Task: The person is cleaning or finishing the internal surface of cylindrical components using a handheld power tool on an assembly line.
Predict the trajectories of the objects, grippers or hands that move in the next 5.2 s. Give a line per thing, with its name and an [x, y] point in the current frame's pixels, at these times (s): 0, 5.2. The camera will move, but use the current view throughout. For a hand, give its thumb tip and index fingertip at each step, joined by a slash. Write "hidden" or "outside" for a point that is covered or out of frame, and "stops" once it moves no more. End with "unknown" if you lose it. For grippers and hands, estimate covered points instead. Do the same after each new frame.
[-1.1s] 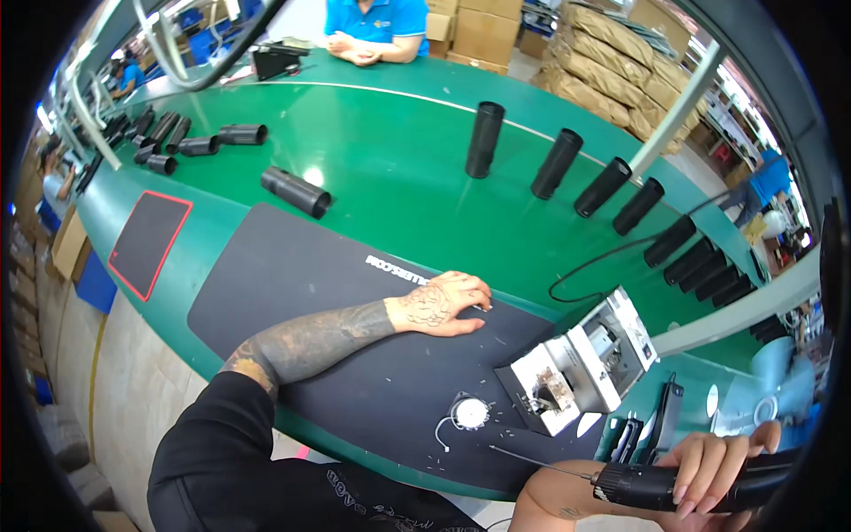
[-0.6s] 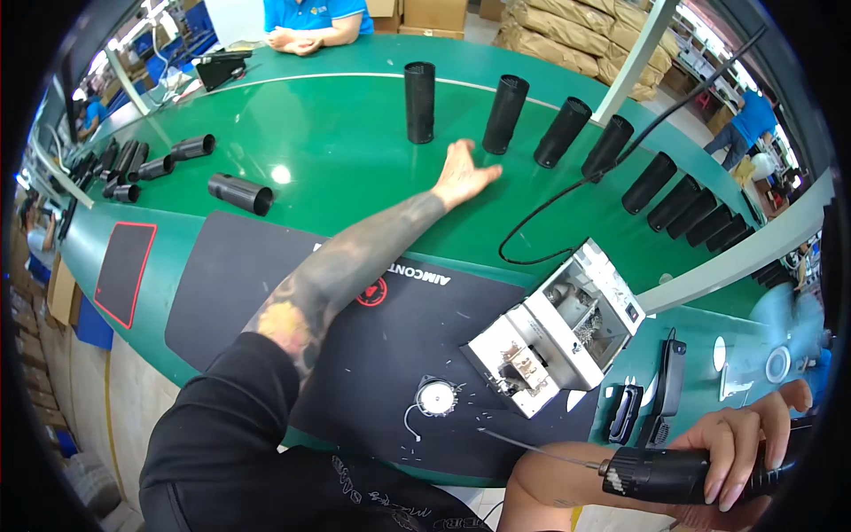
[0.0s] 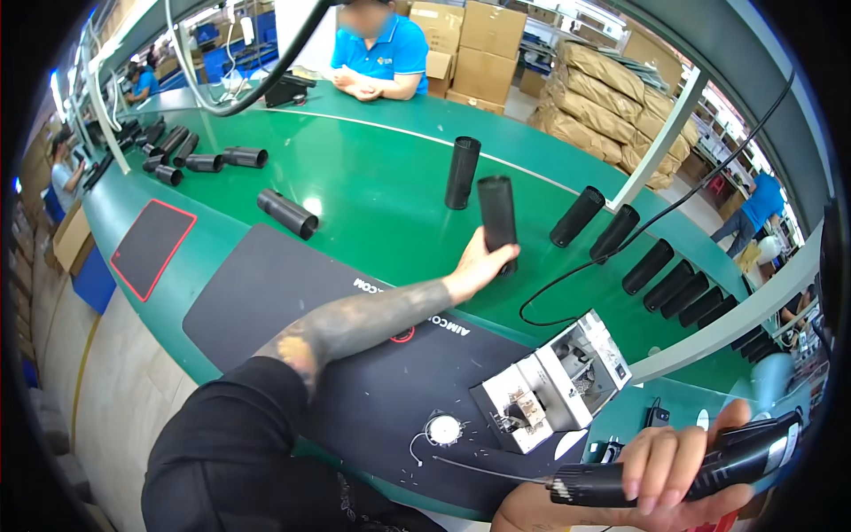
black cylindrical tube: [499, 222] [465, 357]
black electric screwdriver: [672, 475] [650, 522]
left hand: [512, 252]/[500, 239] [440, 368]/[460, 326]
right hand: [731, 501]/[738, 411] outside/[662, 527]

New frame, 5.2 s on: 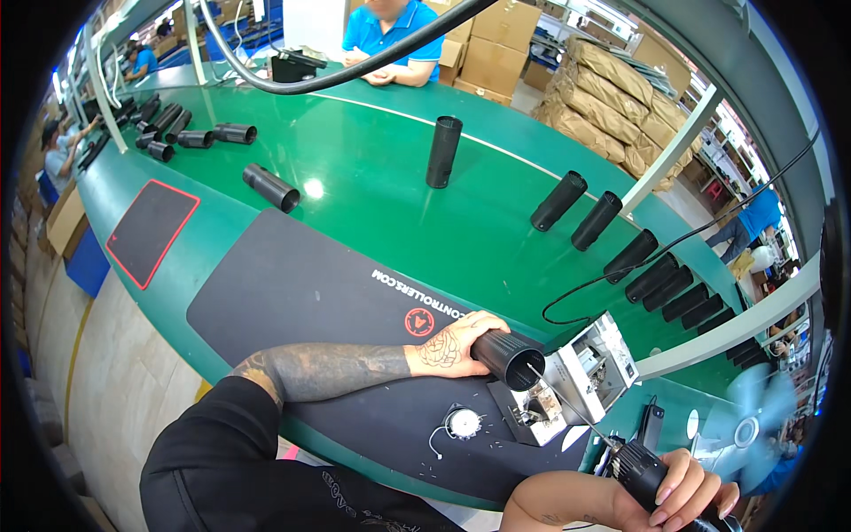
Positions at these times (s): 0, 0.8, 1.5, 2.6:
black cylindrical tube: [505, 358] [501, 355] [503, 356] [505, 326]
black electric screwdriver: [669, 497] [643, 454] [603, 404] [653, 456]
left hand: [483, 368]/[508, 330] [490, 360]/[505, 328] [492, 368]/[506, 335] [493, 352]/[497, 314]
right hand: [654, 511]/[678, 502] [666, 484]/[700, 444] [592, 405]/[622, 375] [672, 492]/[710, 454]

